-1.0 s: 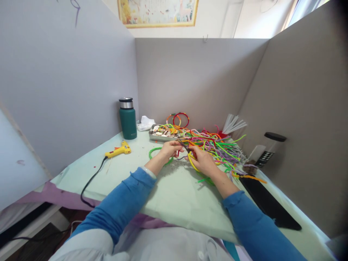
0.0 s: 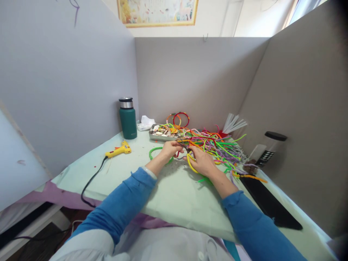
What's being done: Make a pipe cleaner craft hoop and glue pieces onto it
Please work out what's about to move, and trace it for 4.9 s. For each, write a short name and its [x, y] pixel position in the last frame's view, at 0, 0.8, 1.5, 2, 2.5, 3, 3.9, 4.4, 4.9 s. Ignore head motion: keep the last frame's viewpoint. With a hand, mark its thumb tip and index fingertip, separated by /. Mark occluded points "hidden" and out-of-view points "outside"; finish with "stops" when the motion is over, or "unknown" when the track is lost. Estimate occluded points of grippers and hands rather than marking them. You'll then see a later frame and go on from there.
yellow-handled pliers: [190, 156] [193, 158] [206, 160] [216, 162] stops
left hand: [182, 149]/[184, 147] [183, 150]/[184, 148] [188, 151]/[187, 152] [187, 154]/[187, 157] [187, 155]/[187, 156] [188, 154]/[187, 155] [187, 152]/[186, 154] [189, 153]/[187, 156] [190, 152]/[189, 156]
right hand: [187, 157]/[188, 148] [188, 155]/[190, 151] [195, 150]/[191, 148] [189, 153]/[187, 153] [188, 155]/[189, 156] [189, 153]/[189, 155] [189, 152]/[187, 152] stops

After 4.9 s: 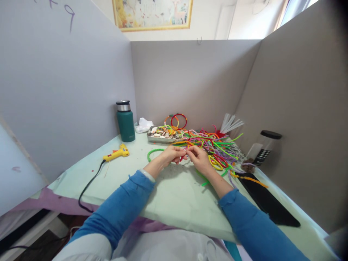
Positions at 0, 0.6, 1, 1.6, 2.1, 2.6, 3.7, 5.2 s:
left hand: [188, 153]/[187, 157] [182, 157]/[182, 159] [183, 156]/[182, 159] [185, 153]/[185, 157] [183, 155]/[182, 157] [182, 157]/[184, 158] [185, 156]/[184, 155] [187, 151]/[184, 152]
right hand: [188, 151]/[187, 153] [187, 157]/[185, 157] [187, 156]/[185, 157] [188, 154]/[186, 155] [186, 156]/[185, 158] [186, 159]/[186, 161] [186, 154]/[185, 157] [184, 155]/[183, 162]

